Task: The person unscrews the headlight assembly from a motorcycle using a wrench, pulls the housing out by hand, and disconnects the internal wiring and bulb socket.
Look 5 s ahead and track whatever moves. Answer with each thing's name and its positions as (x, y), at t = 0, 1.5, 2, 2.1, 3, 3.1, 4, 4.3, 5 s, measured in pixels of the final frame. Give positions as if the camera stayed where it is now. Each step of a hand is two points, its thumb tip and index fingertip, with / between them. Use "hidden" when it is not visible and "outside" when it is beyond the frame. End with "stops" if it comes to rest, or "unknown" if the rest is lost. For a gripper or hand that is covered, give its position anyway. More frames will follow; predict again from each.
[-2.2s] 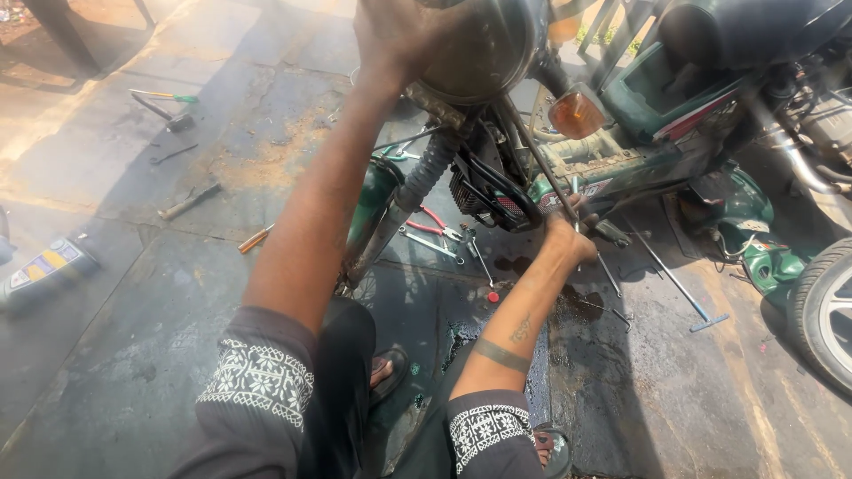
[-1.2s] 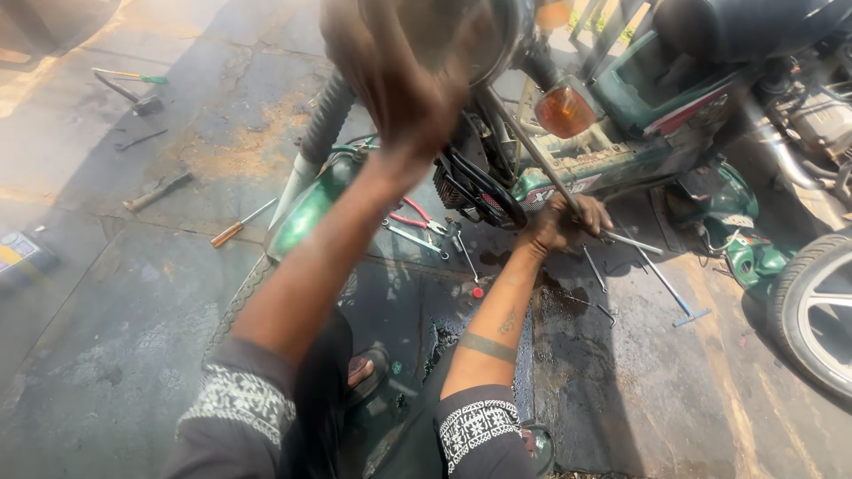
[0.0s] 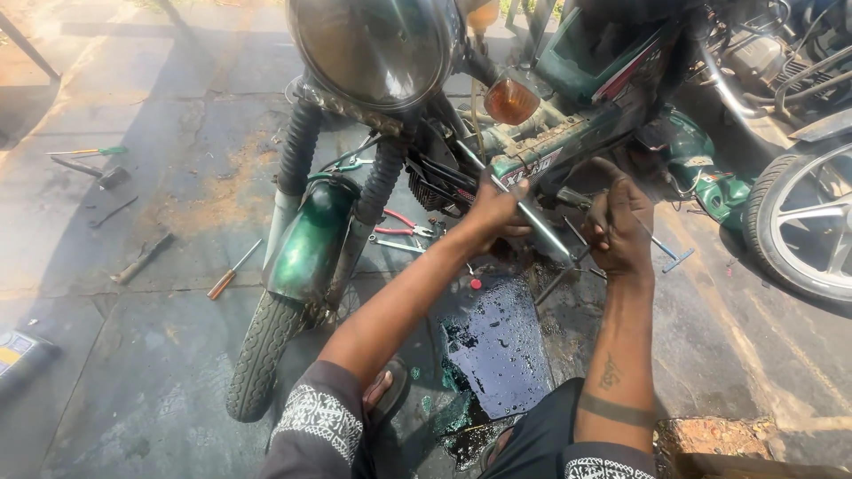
long steel T-handle socket wrench: (513, 197) (507, 181) (510, 174) (508, 166) (524, 160) (515, 168) (526, 180) (520, 179) (519, 164)
left hand: (523, 181)/(493, 162) (453, 99)/(450, 88) (427, 117)/(413, 121) (411, 115)/(380, 122) (469, 139)/(444, 147) (471, 137)/(482, 147) (454, 120)/(470, 125) (454, 117)/(468, 119) (398, 108)/(446, 77)
right hand: (624, 180)/(596, 165) (548, 200)/(535, 205) (539, 189)/(531, 197) (542, 185)/(535, 195) (552, 192)/(554, 185) (548, 211)/(555, 188) (556, 230)/(557, 199) (547, 237)/(558, 202) (567, 215)/(584, 224)

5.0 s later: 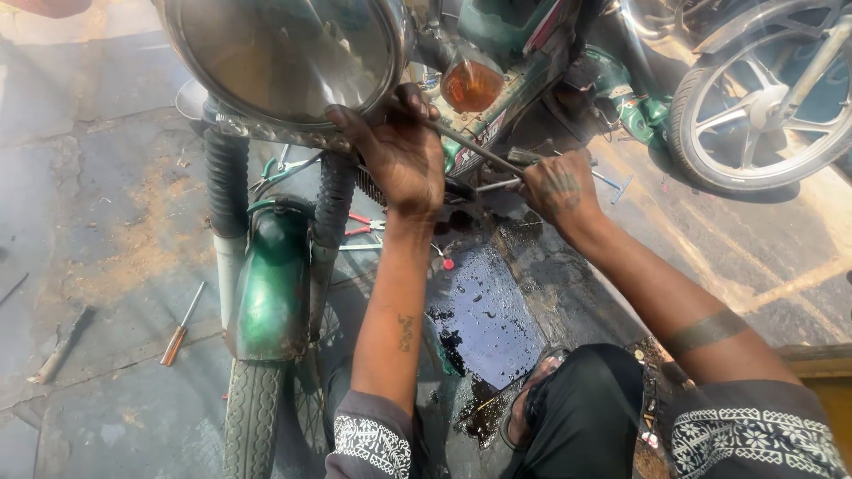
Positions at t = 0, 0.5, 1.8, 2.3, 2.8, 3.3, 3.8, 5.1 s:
long steel T-handle socket wrench: (477, 149) (459, 160) (464, 144) (455, 158) (455, 173) (457, 175) (467, 160) (452, 132)
left hand: (332, 119)/(381, 66) (330, 117)/(394, 94) (344, 116)/(394, 77) (338, 127)/(387, 93) (330, 127)/(384, 104) (335, 126)/(390, 110) (331, 129)/(397, 114) (417, 75)/outside
right hand: (525, 186)/(543, 192) (494, 202)/(517, 188) (557, 186)/(533, 195) (520, 152)/(478, 191) (487, 225)/(481, 205) (499, 184)/(494, 184) (544, 178)/(528, 175) (540, 174)/(511, 167)

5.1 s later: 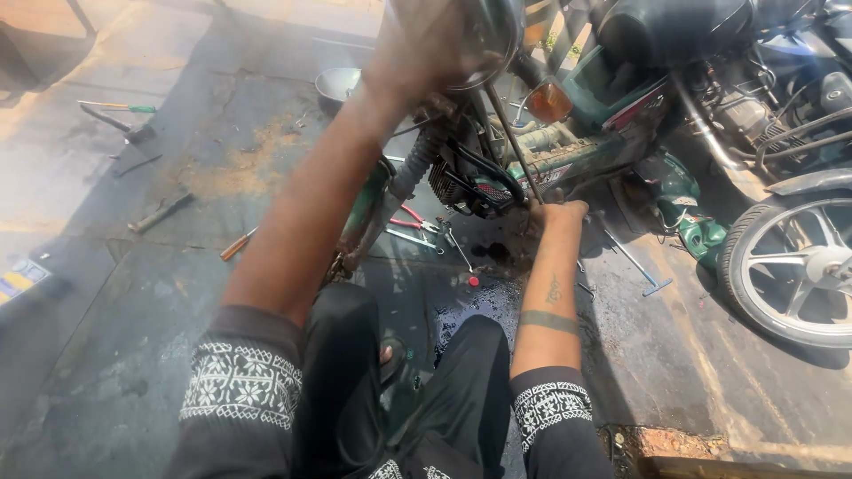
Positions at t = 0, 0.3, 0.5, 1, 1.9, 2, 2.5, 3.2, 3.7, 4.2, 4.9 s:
long steel T-handle socket wrench: (516, 150) (516, 146) (510, 154) (518, 152) (511, 163) (509, 162) (508, 171) (518, 169) (519, 161) (516, 173) (521, 159)
left hand: (498, 58)/(469, 3) (489, 52)/(457, 17) (482, 61)/(466, 35) (462, 123)/(470, 116) (458, 91)/(471, 99) (455, 94)/(469, 103) (471, 110)/(475, 98) (487, 108)/(471, 95) (499, 113)/(480, 92) (496, 119)/(489, 101) (503, 112)/(498, 100)
right hand: (581, 204)/(557, 192) (571, 201)/(562, 179) (567, 198)/(574, 178) (559, 194)/(576, 189) (521, 223)/(522, 209) (518, 221)/(519, 210) (522, 230)/(522, 214) (524, 213)/(529, 205) (547, 196)/(560, 180) (546, 230)/(526, 209) (537, 198)/(550, 185)

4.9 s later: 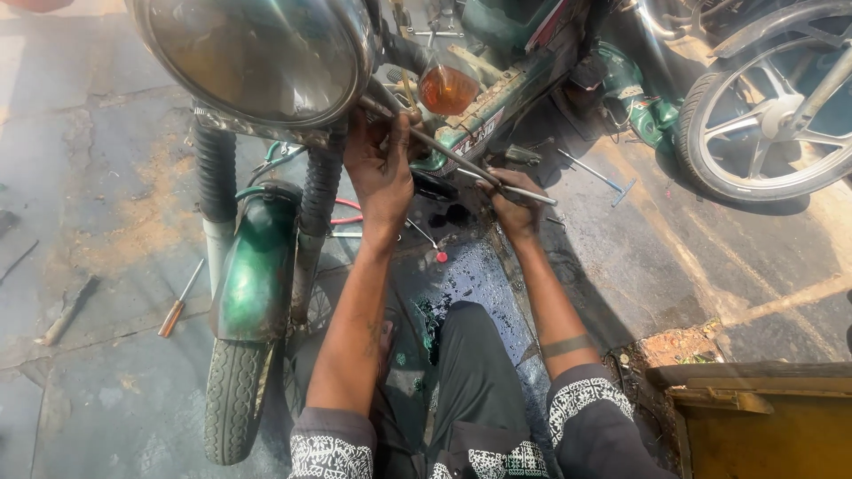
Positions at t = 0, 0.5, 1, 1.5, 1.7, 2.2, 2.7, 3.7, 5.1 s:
long steel T-handle socket wrench: (449, 154) (453, 146) (456, 147) (456, 150) (457, 152) (455, 161) (458, 169) (462, 166) (463, 174)
left hand: (405, 120)/(395, 101) (408, 113)/(395, 96) (409, 113)/(395, 92) (406, 118)/(396, 99) (406, 120)/(393, 100) (406, 125)/(391, 101) (410, 132)/(398, 108) (418, 131)/(415, 118) (407, 131)/(406, 120)
right hand: (481, 183)/(491, 165) (505, 163)/(510, 152) (525, 115)/(503, 142) (488, 212)/(472, 187) (483, 207)/(470, 186) (512, 163)/(504, 159) (490, 235)/(467, 206) (514, 216)/(485, 201) (478, 216)/(476, 199)

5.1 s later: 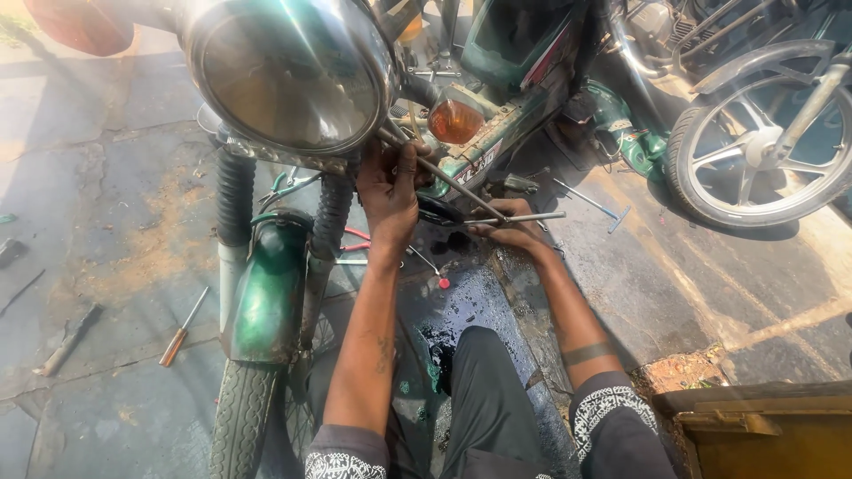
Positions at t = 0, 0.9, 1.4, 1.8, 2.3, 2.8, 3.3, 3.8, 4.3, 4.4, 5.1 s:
long steel T-handle socket wrench: (461, 189) (461, 180) (454, 183) (448, 178) (452, 186) (451, 174) (451, 185) (446, 174) (449, 181) stops
left hand: (410, 147)/(409, 137) (410, 139)/(411, 127) (404, 144)/(403, 131) (407, 141)/(405, 128) (407, 142)/(408, 130) (402, 133)/(404, 128) (396, 136)/(398, 125) (396, 133)/(393, 119) (398, 136)/(397, 124) stops
right hand: (474, 231)/(472, 214) (486, 231)/(475, 211) (519, 187)/(486, 196) (486, 224)/(488, 213) (486, 230)/(486, 219) (500, 200)/(495, 196) (493, 222)/(485, 209) (501, 219)/(491, 208) (509, 221)/(479, 217) (497, 224)/(483, 207) (514, 214)/(479, 216)

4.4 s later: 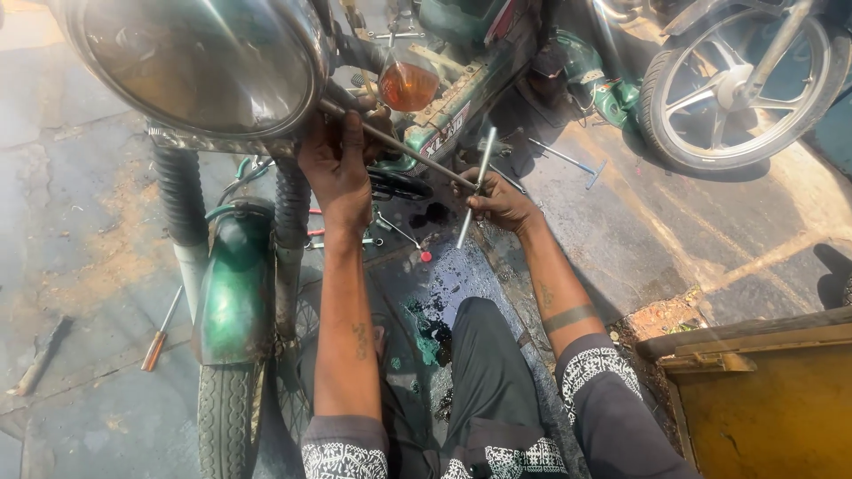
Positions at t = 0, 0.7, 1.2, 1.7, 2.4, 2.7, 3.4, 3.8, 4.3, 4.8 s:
long steel T-handle socket wrench: (418, 157) (417, 160) (424, 158) (425, 158) (419, 151) (427, 151) (429, 163) (428, 162) (433, 163) (436, 158)
left hand: (356, 116)/(355, 100) (360, 120)/(353, 96) (365, 122)/(357, 107) (362, 119)/(353, 100) (363, 117)/(362, 100) (364, 119)/(366, 104) (364, 121)/(363, 105) (361, 118)/(364, 106) (370, 113)/(374, 103) (373, 111)/(380, 102)
right hand: (474, 200)/(459, 184) (490, 189)/(455, 194) (472, 173)/(476, 164) (471, 210)/(468, 185) (484, 190)/(461, 185) (469, 187)/(474, 175) (476, 201)/(482, 178) (463, 199)/(465, 182) (506, 186)/(465, 195) (486, 203)/(496, 199)

